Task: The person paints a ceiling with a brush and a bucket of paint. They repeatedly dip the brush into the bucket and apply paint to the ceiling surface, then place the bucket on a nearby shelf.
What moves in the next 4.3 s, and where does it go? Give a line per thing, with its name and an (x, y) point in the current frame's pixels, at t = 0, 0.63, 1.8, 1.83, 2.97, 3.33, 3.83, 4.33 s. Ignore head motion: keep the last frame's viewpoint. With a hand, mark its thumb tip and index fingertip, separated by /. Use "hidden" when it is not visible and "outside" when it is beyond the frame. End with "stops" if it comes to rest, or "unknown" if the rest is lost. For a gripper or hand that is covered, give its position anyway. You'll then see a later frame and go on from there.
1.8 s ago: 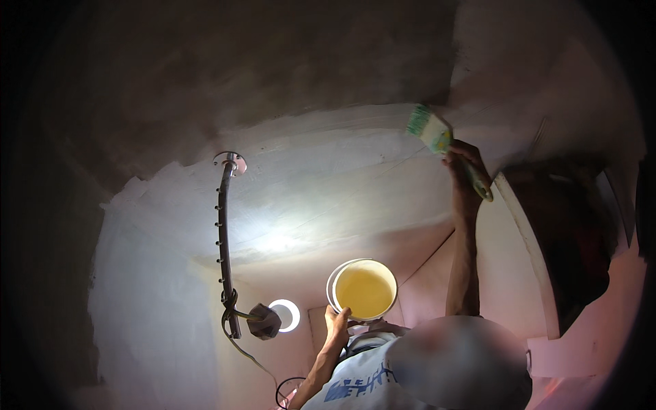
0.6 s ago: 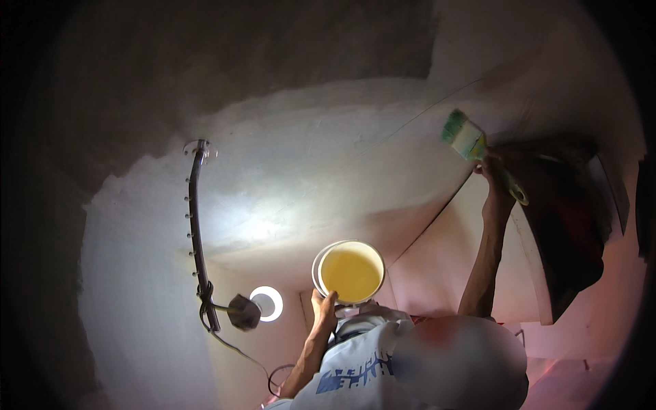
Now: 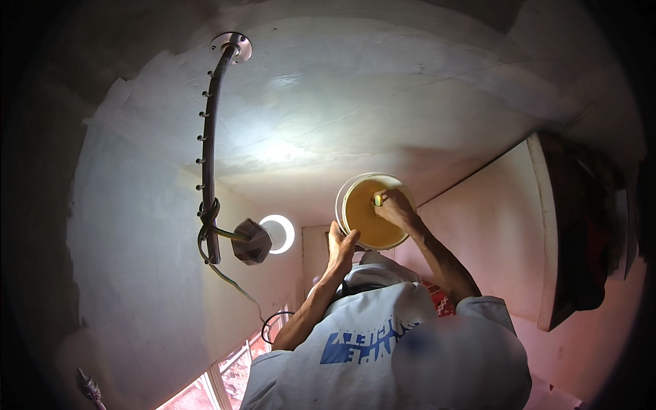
green and cream paintbrush: (379, 201) (378, 212) (343, 62) (353, 62) (291, 89) (300, 79) (307, 65) (303, 49)
right hand: (376, 207)/(374, 202) (377, 215)/(373, 210) (358, 82)/(357, 62) (366, 82)/(366, 62) (303, 102)/(297, 84) (312, 91)/(308, 72) (317, 78)/(315, 59) (315, 60)/(309, 41)

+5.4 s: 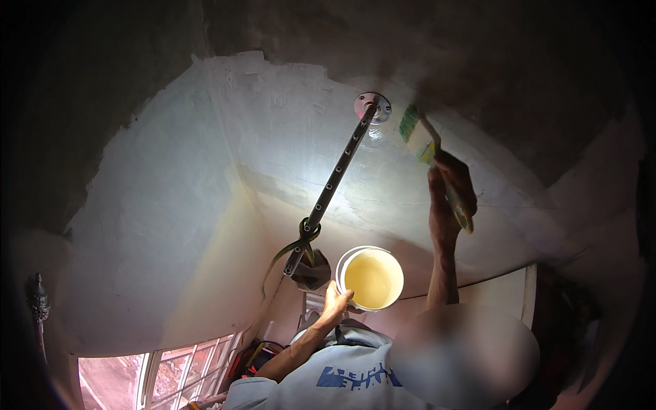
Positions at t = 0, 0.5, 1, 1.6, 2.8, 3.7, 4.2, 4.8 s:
green and cream paintbrush: (430, 154) (437, 142) (366, 173) (386, 171) (417, 188) (465, 216) (400, 192) (456, 222)
right hand: (433, 173)/(436, 160) (440, 156)/(443, 143) (364, 186)/(368, 177) (385, 183)/(388, 173) (413, 201)/(417, 194) (460, 225)/(462, 220) (384, 202)/(390, 193) (434, 225)/(445, 218)

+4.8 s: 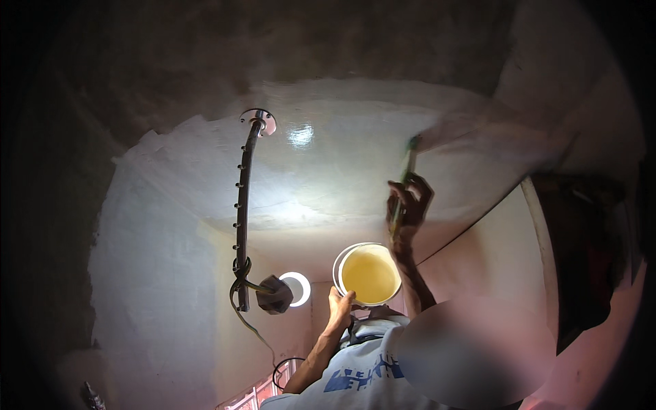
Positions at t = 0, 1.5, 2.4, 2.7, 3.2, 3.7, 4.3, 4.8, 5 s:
green and cream paintbrush: (406, 180) (376, 265) (443, 159) (475, 167) (418, 159) (392, 154) (437, 149) (315, 165) (381, 152)
right hand: (386, 195)/(391, 183) (372, 269)/(368, 260) (448, 174)/(453, 158) (473, 177)/(478, 168) (418, 172)/(421, 161) (376, 163)/(382, 148) (429, 158)/(429, 147) (306, 182)/(304, 168) (378, 161)/(378, 150)

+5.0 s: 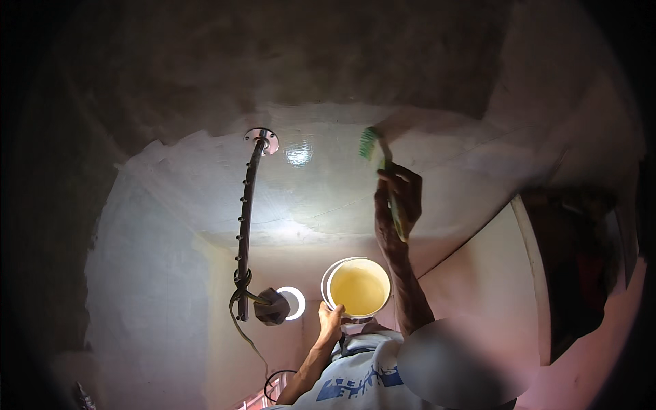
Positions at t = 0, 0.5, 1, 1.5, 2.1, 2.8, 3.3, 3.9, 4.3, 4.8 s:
green and cream paintbrush: (384, 172) (324, 185) (471, 183) (392, 194) (464, 184) (514, 180) (456, 170) (448, 173) (476, 174) (406, 183)
right hand: (381, 181)/(382, 171) (323, 198)/(323, 188) (471, 194)/(474, 186) (389, 206)/(391, 198) (457, 190)/(460, 180) (507, 183)/(514, 178) (454, 182)/(460, 171) (438, 182)/(443, 171) (475, 185)/(480, 176) (399, 196)/(403, 185)

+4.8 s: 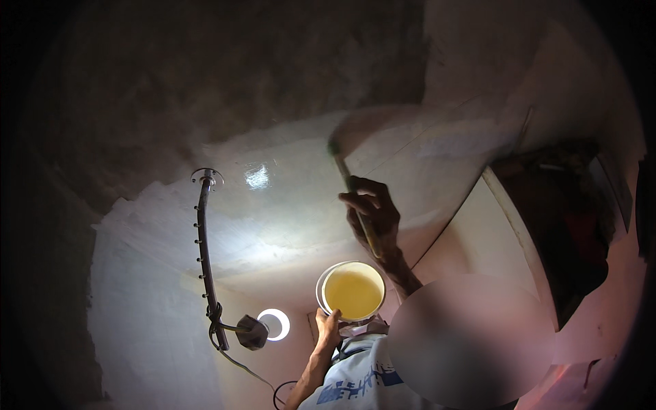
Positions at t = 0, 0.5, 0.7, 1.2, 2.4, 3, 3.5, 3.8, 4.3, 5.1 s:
green and cream paintbrush: (350, 189) (363, 264) (360, 274) (357, 276) (454, 197) (472, 154) (505, 143) (440, 146) (523, 134) (469, 148)
right hand: (347, 203)/(346, 192) (363, 267)/(359, 260) (357, 280)/(356, 274) (354, 280)/(352, 272) (463, 204)/(463, 192) (480, 161)/(480, 151) (499, 146)/(505, 138) (437, 156)/(444, 145) (523, 138)/(525, 131) (473, 157)/(475, 146)

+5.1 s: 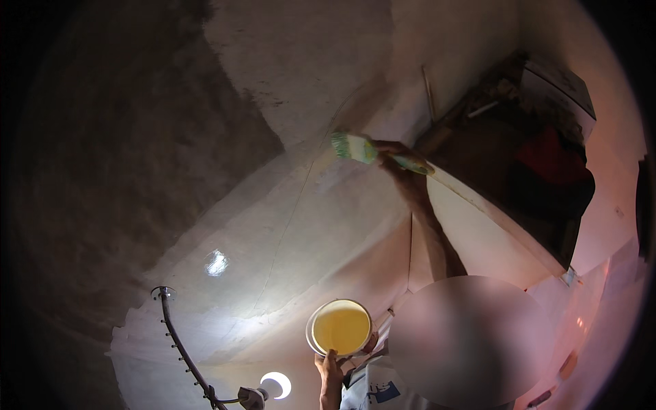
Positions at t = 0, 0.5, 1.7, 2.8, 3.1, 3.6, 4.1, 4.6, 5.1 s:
green and cream paintbrush: (374, 153) (407, 140) (378, 191) (371, 191) (423, 139) (349, 202) (391, 163) (319, 235) (400, 169)
right hand: (383, 159)/(380, 147) (407, 149)/(407, 140) (379, 202)/(377, 192) (377, 200)/(374, 190) (429, 144)/(428, 137) (345, 214)/(341, 207) (393, 172)/(392, 164) (325, 244)/(321, 238) (396, 177)/(396, 170)

